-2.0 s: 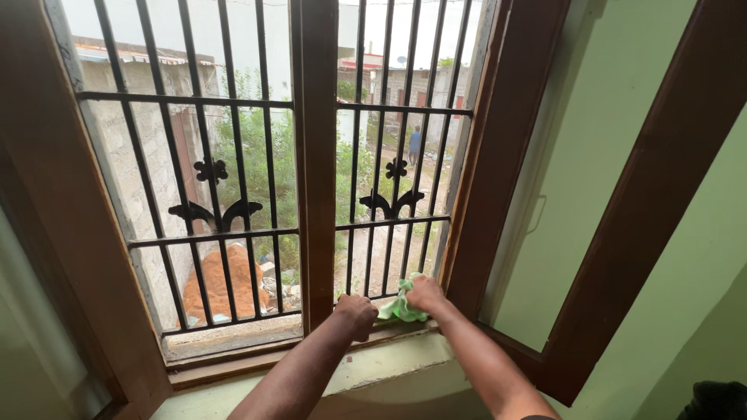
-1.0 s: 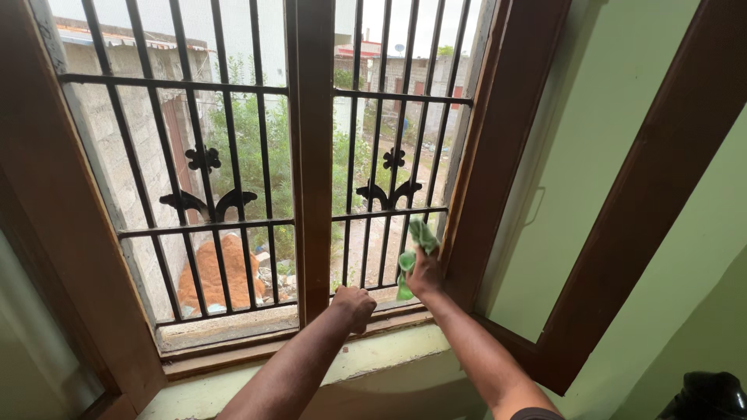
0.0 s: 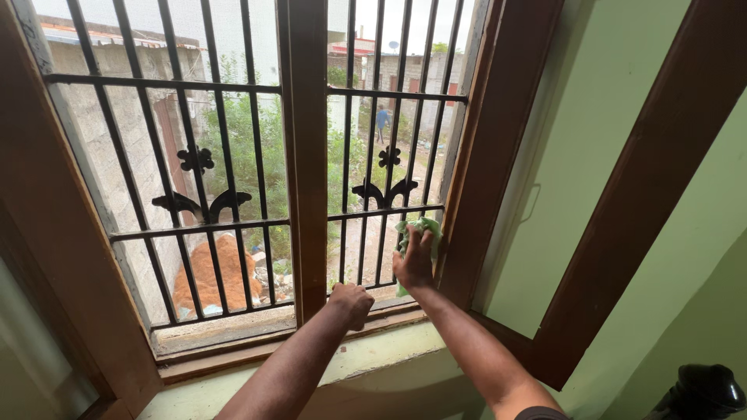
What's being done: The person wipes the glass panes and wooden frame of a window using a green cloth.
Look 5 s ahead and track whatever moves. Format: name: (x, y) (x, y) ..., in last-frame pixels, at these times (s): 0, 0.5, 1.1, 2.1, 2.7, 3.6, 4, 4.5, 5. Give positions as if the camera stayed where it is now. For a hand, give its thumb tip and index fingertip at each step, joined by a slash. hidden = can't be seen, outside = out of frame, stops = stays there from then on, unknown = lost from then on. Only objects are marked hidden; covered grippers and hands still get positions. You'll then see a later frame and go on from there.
green cloth: (418, 239) (410, 299) (408, 287) (377, 238) (371, 245) (369, 187) (362, 203) (364, 182) (378, 210)
left hand: (355, 320)/(359, 312) (357, 319)/(358, 314) (382, 315)/(392, 264) (379, 240)/(386, 216) (375, 267)/(374, 265) (359, 205)/(362, 174) (356, 220)/(352, 212) (358, 191)/(363, 164) (374, 219)/(378, 213)
right hand: (397, 251)/(413, 225) (420, 283)/(411, 269) (412, 258)/(415, 250) (461, 242)/(467, 208) (456, 273)/(463, 234) (462, 276)/(469, 236) stops

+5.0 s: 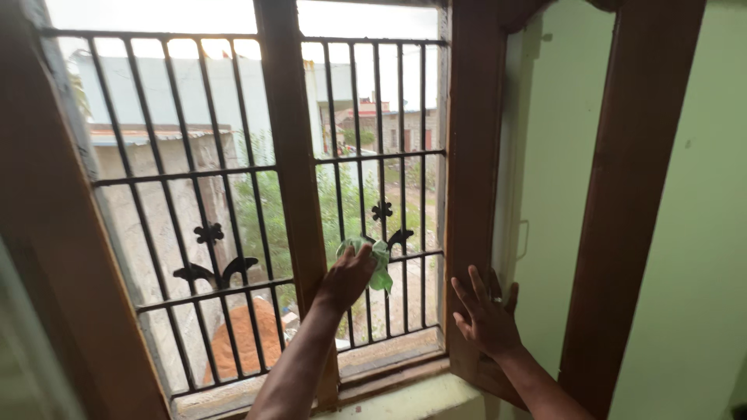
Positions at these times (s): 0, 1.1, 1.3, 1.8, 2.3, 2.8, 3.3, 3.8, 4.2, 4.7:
green cloth: (369, 259) (394, 250) (395, 249) (412, 249) (427, 243) (442, 239) (409, 252) (364, 253) (339, 255) (337, 276)
left hand: (366, 267)/(370, 262) (397, 255)/(393, 251) (395, 250)/(399, 244) (414, 264)/(422, 256) (432, 252)/(438, 249) (445, 244)/(451, 226) (408, 261)/(409, 244) (359, 271)/(368, 254) (340, 288)/(337, 270) (332, 277)/(332, 262)

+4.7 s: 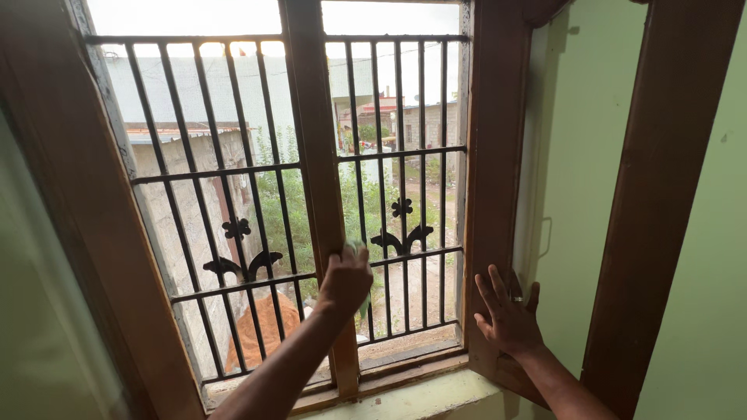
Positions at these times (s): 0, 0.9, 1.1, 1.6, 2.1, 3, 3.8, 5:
green cloth: (356, 271) (319, 255) (320, 270) (306, 285) (297, 297) (237, 297) (278, 289) (222, 347)
left hand: (352, 271)/(352, 257) (317, 261)/(315, 248) (316, 275)/(312, 250) (287, 284)/(294, 266) (281, 293)/(289, 275) (231, 297)/(219, 290) (255, 297)/(256, 283) (208, 344)/(204, 340)

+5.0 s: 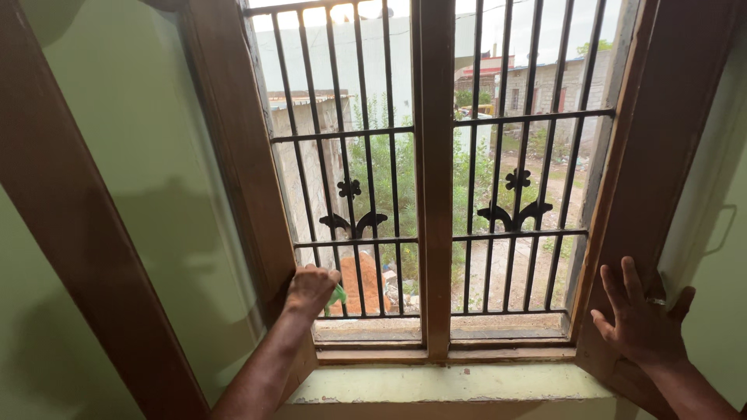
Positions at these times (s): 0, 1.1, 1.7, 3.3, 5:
green cloth: (331, 292) (288, 255) (279, 215) (291, 290) (272, 251)
left hand: (320, 287)/(317, 282) (301, 291)/(306, 279) (288, 224)/(284, 220) (304, 302)/(301, 306) (271, 265)/(271, 254)
right hand: (590, 311)/(608, 269) (595, 316)/(610, 271) (599, 321)/(612, 273) (575, 308)/(600, 270) (583, 310)/(608, 269)

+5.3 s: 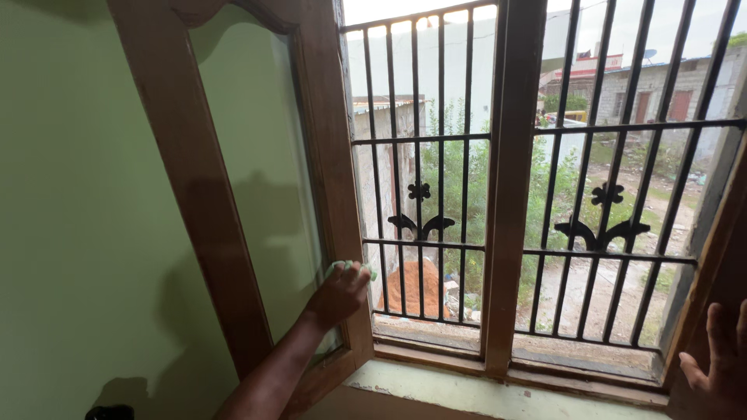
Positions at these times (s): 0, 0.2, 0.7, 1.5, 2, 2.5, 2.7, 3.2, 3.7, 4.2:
green cloth: (355, 271) (356, 235) (359, 275) (354, 230) (353, 290) (282, 252) (262, 227) (242, 245) (178, 270) (194, 283)
wooden window shutter with glass pane: (264, 194) (264, 194) (264, 194) (264, 194) (264, 194) (276, 202) (262, 211) (257, 208) (237, 211) (256, 219)
left hand: (362, 282)/(359, 274) (363, 242)/(355, 244) (369, 290)/(366, 291) (357, 247)/(367, 227) (366, 307)/(363, 304) (285, 269)/(279, 261) (261, 247)/(256, 240) (232, 267)/(232, 249) (199, 315)/(165, 287) (224, 341)/(261, 335)

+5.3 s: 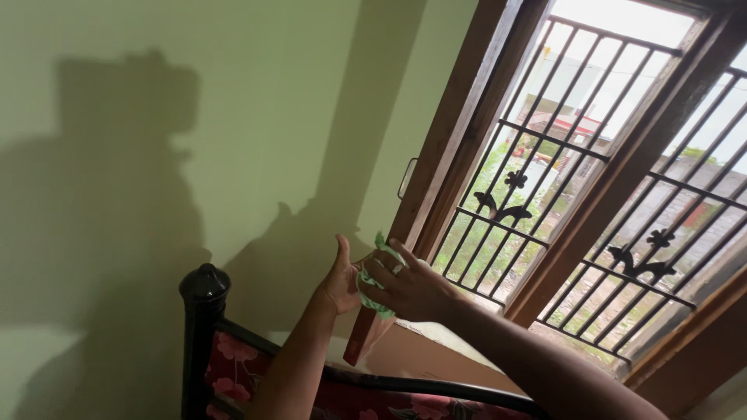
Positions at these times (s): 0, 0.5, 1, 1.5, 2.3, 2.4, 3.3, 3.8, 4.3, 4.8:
green cloth: (377, 278) (400, 266) (428, 263) (399, 263) (368, 208) (368, 230) (401, 174) (365, 260) (366, 296) (383, 303)
wooden window shutter with glass pane: (449, 146) (470, 165) (479, 168) (453, 148) (430, 130) (430, 133) (429, 123) (427, 120) (420, 116) (406, 132)
left hand: (333, 236)/(391, 256) (347, 248)/(410, 261) (362, 248)/(419, 264) (357, 243)/(396, 249) (346, 227)/(367, 236) (348, 228)/(362, 227) (364, 208)/(352, 198) (383, 196)/(367, 202) (380, 191)/(364, 211) (376, 191)/(362, 212)
right hand: (381, 294)/(360, 274) (401, 281)/(391, 247) (441, 280)/(423, 257) (401, 279)/(385, 268) (373, 232)/(372, 198) (378, 248)/(368, 217) (400, 182)/(398, 187) (374, 275)/(379, 267) (388, 302)/(375, 275) (396, 298)/(380, 293)

